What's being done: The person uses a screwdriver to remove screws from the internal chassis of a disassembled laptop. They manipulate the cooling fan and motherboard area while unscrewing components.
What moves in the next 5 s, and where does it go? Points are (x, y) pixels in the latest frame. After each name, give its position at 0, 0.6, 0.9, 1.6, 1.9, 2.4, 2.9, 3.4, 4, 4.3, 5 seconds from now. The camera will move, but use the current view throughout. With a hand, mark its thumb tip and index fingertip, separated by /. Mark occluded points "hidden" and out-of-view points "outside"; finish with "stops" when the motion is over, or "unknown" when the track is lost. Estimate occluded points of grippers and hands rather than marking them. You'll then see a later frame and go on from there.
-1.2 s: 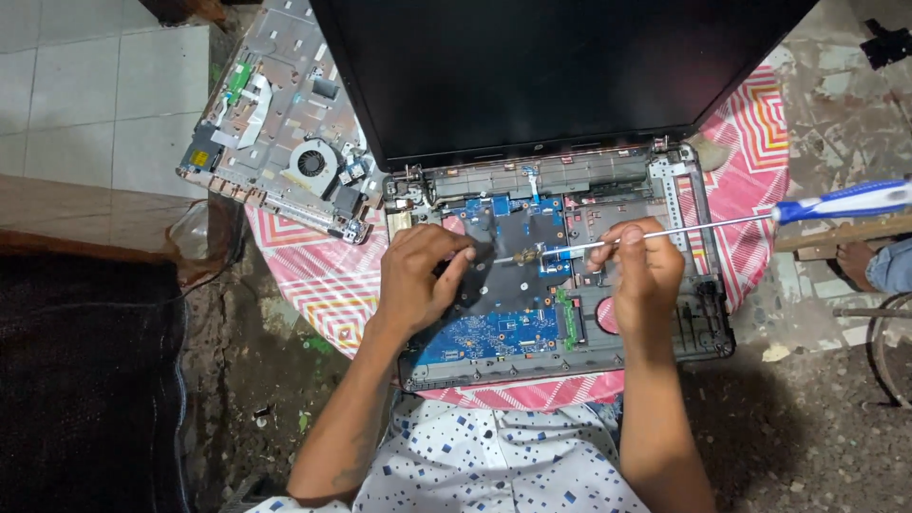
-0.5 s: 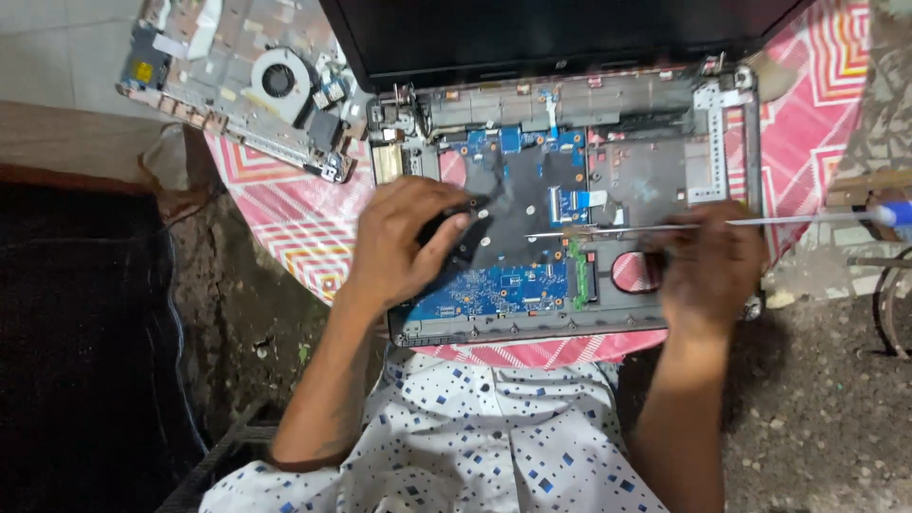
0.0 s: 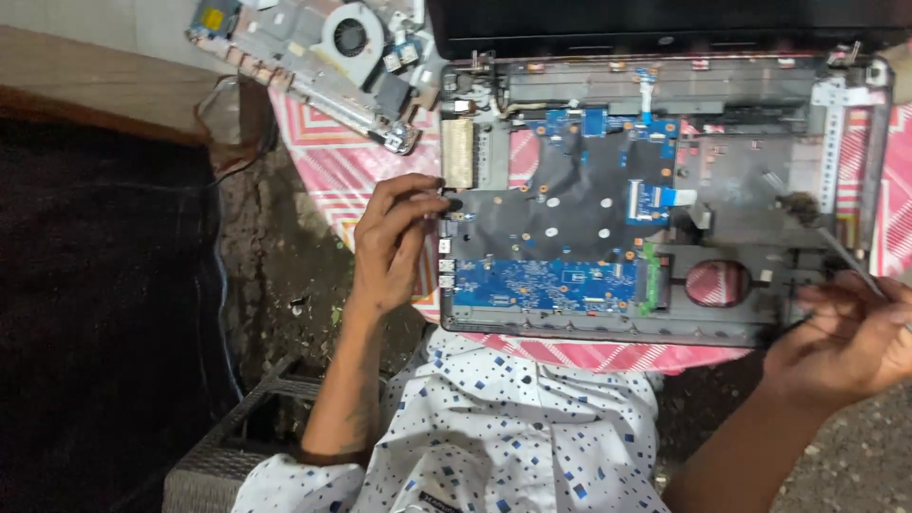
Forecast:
long screwdriver with blue and white handle: (861, 271) (864, 261) (870, 275) (911, 349) outside (900, 347) (902, 340) (899, 336) (893, 330) stops
left hand: (416, 221)/(447, 204) (397, 209)/(404, 195) (401, 212)/(407, 201) (431, 212)/(432, 205) (458, 220)/(432, 182) (525, 321)/(557, 199) (533, 315)/(561, 202) (532, 313)/(549, 216) (522, 316)/(554, 214) (527, 313)/(551, 215) (546, 110)/(531, 99)
right hand: (903, 312)/(881, 285) (888, 317)/(856, 283) (911, 321)/(885, 284) outside/(867, 298) outside/(873, 303) outside/(879, 302) outside/(879, 296) (910, 328)/(878, 299) (906, 325)/(874, 296) (907, 325)/(878, 296) (902, 316)/(874, 290)

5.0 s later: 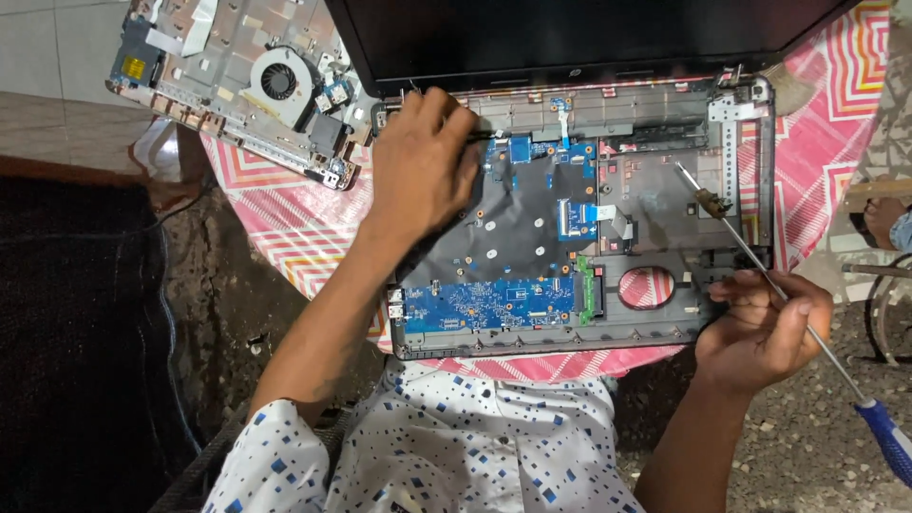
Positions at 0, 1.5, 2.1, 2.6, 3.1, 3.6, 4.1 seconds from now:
long screwdriver with blue and white handle: (795, 313) (798, 321) (798, 322) (790, 318) (681, 276) (682, 267) (683, 267)
thin black cable with white connector: (480, 135) hidden (468, 110) (473, 133) stops
left hand: (475, 139)/(459, 130) (427, 101)/(424, 102) (445, 138)/(437, 131) (445, 133)/(438, 130) (456, 266)/(435, 213) (489, 240)/(448, 216) (488, 238)/(451, 225)
right hand: (800, 302)/(778, 281) (805, 306)/(767, 278) (800, 301)/(768, 278) (781, 295)/(759, 274) (663, 260)/(656, 257) (690, 248)/(674, 232) (707, 235)/(677, 221)

